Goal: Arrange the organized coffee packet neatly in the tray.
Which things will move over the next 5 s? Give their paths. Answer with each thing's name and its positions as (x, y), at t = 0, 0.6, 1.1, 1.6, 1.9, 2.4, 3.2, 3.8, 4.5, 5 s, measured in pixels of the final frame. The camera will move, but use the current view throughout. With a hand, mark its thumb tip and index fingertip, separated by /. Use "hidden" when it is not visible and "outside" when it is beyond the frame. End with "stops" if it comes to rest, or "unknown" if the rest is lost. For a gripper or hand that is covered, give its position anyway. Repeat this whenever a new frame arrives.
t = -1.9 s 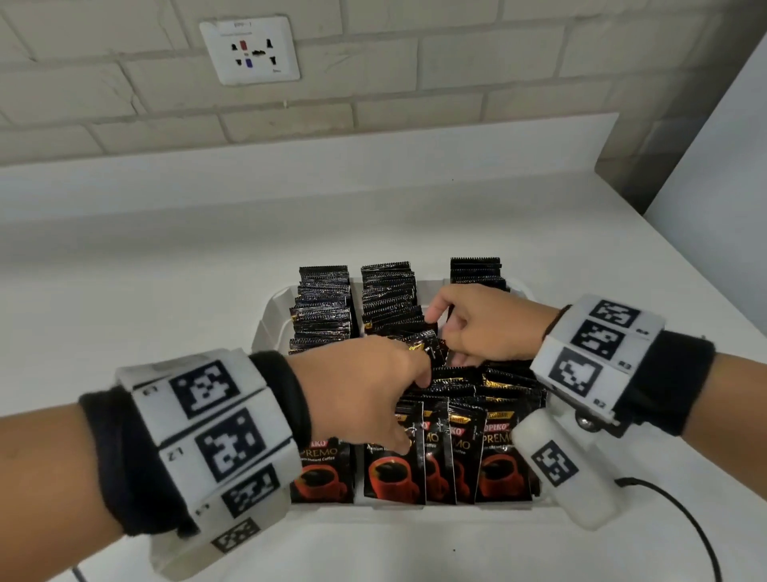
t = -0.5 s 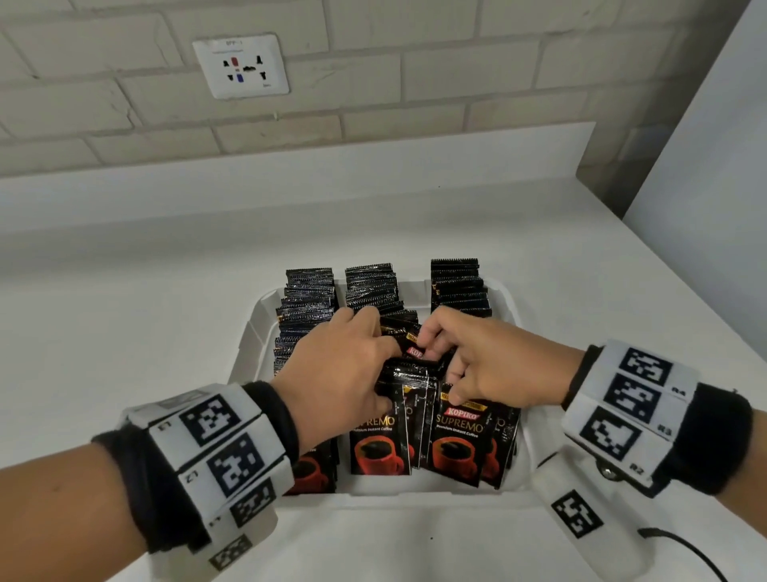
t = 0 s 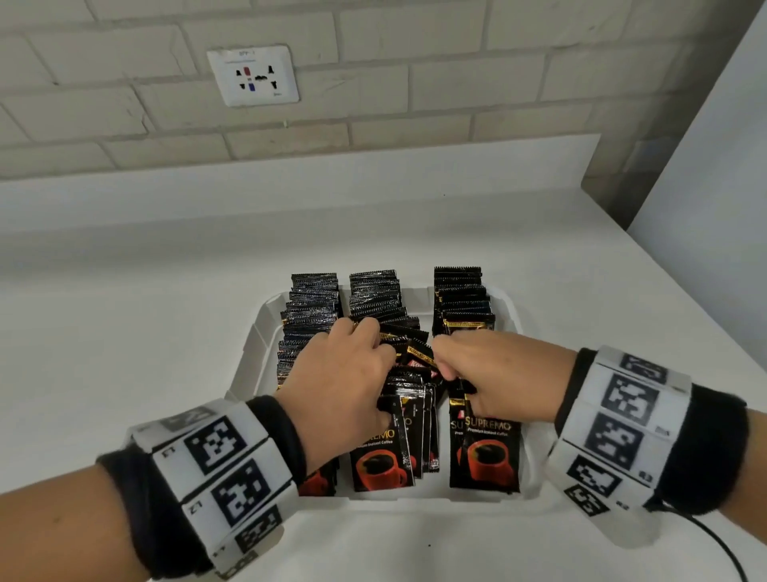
row of black coffee packets: (398, 370) (396, 367) (396, 364) (394, 366) (393, 365) (381, 368) (382, 362) (382, 360) (358, 362) (358, 362)
row of black coffee packets: (473, 366) (473, 344) stops
row of black coffee packets: (302, 336) (302, 336) (302, 336) (302, 336) (302, 336) (302, 336) (302, 336) (302, 336) (302, 336) (306, 374)
left hand: (404, 399)/(397, 351) (402, 396)/(392, 336) (396, 397)/(387, 334) (400, 397)/(361, 296) (397, 387)/(355, 295) (386, 304)/(418, 323) (362, 263)/(413, 290) (361, 262)/(415, 298) (340, 261)/(351, 265) (317, 454)/(318, 316)
right hand: (464, 375)/(437, 368) (429, 441)/(401, 396) (401, 429)/(373, 375) (415, 404)/(421, 358) (399, 413)/(408, 342) (390, 323)/(382, 328) (412, 279)/(383, 290) (429, 276)/(390, 295) (389, 327)/(379, 311) (311, 418)/(324, 391)

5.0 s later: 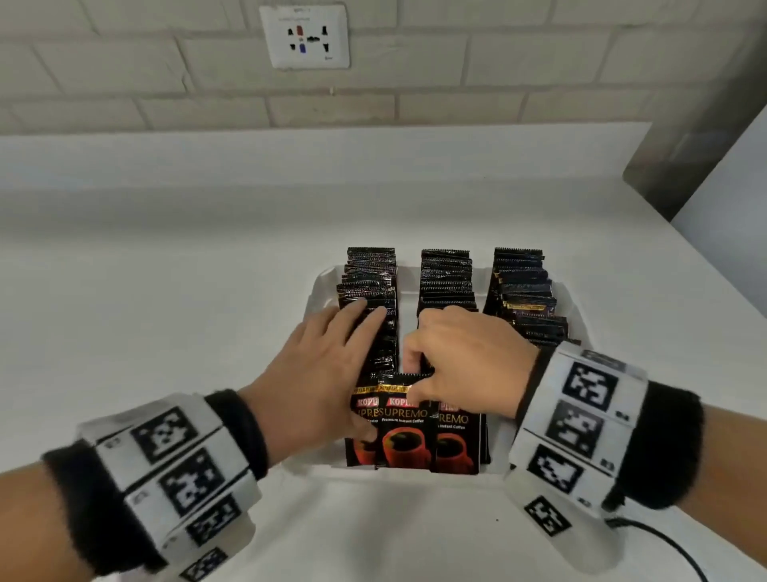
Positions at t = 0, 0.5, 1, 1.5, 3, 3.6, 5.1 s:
row of black coffee packets: (447, 300) (447, 300) (447, 300) (454, 344) (454, 335) stops
row of black coffee packets: (527, 314) (527, 314) (527, 314) (527, 314) (527, 314) (527, 314) (558, 343)
row of black coffee packets: (372, 348) (369, 347) (365, 333) (365, 333) (362, 342) (364, 334) (364, 334)
black Kopiko coffee packet: (406, 422) (447, 426) (449, 423) (451, 422) (464, 429) stops
left hand: (385, 427)/(388, 290) (368, 431)/(392, 287) (455, 374)/(408, 317) (454, 317)/(496, 354) (336, 222)/(391, 274) (347, 142)/(360, 195) (535, 241)/(513, 271)
right hand: (386, 391)/(394, 366) (432, 387)/(442, 379) (486, 337)/(477, 328) (486, 313)/(443, 326) (360, 219)/(387, 247) (569, 95)/(532, 132) (594, 234)/(550, 272)

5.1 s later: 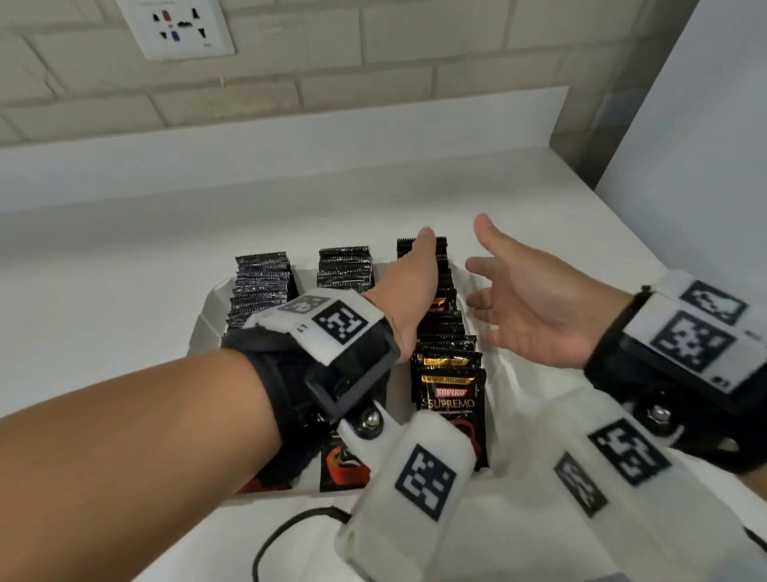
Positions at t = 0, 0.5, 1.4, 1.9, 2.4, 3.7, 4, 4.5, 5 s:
row of black coffee packets: (346, 276) (346, 276) (346, 276) (346, 276) (346, 276) (346, 276) (349, 343) stops
row of black coffee packets: (443, 342) (448, 344) (447, 329) (446, 329) (421, 325) stops
small bunch of Kopiko coffee packets: hidden hidden hidden hidden hidden (351, 452) (360, 457) (451, 401) (449, 376)
left hand: (425, 232)/(420, 262) (458, 302)/(453, 336) (446, 272)/(431, 286) (446, 279)/(425, 286) (403, 272)/(420, 237) (324, 414)/(360, 384) (333, 417)/(368, 392) (442, 436)/(458, 437) (457, 435)/(449, 426)
right hand: (469, 222)/(445, 262) (478, 307)/(442, 344) (466, 265)/(434, 288) (458, 289)/(416, 299) (469, 295)/(438, 301) (369, 482)/(375, 440) (368, 433)/(368, 436) (442, 372)/(428, 343) (451, 357)/(437, 298)

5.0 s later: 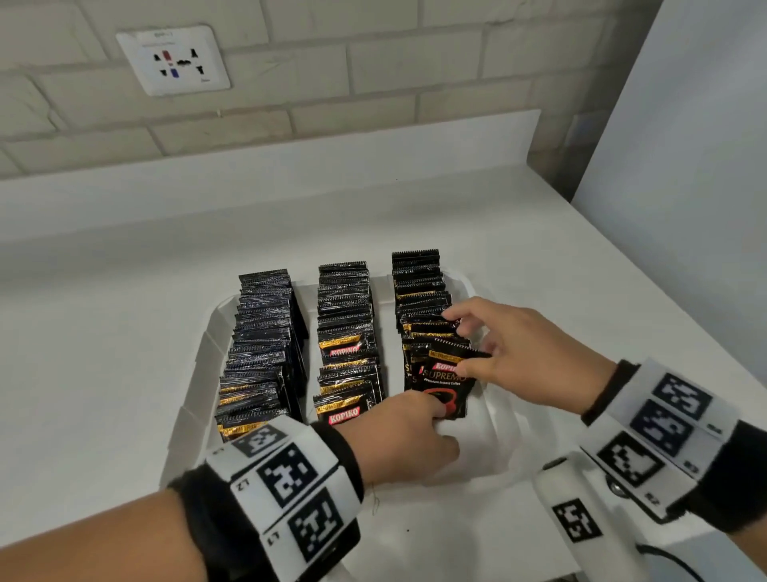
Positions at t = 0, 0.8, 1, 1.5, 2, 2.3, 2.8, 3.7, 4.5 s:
row of black coffee packets: (427, 318) (427, 318) (427, 318) (427, 318) (441, 332) (434, 326) (438, 331) (436, 301) (436, 301)
small bunch of Kopiko coffee packets: (446, 378) (446, 357) (448, 348) (448, 360) (444, 403) (443, 396) (435, 394) stops
left hand: (456, 434)/(448, 428) (454, 365)/(435, 359) (459, 367)/(450, 354) (434, 351)/(398, 301) (431, 323)/(443, 325) (427, 300)/(446, 308) (427, 254)/(436, 249) (206, 442)/(211, 397) (235, 383)/(241, 348)
right hand: (447, 360)/(431, 305) (446, 353)/(434, 315) (436, 349)/(422, 315) (448, 323)/(429, 305) (463, 289)/(412, 305) (457, 280)/(407, 294) (469, 273)/(435, 293) (497, 433)/(473, 427) (502, 367)/(488, 369)

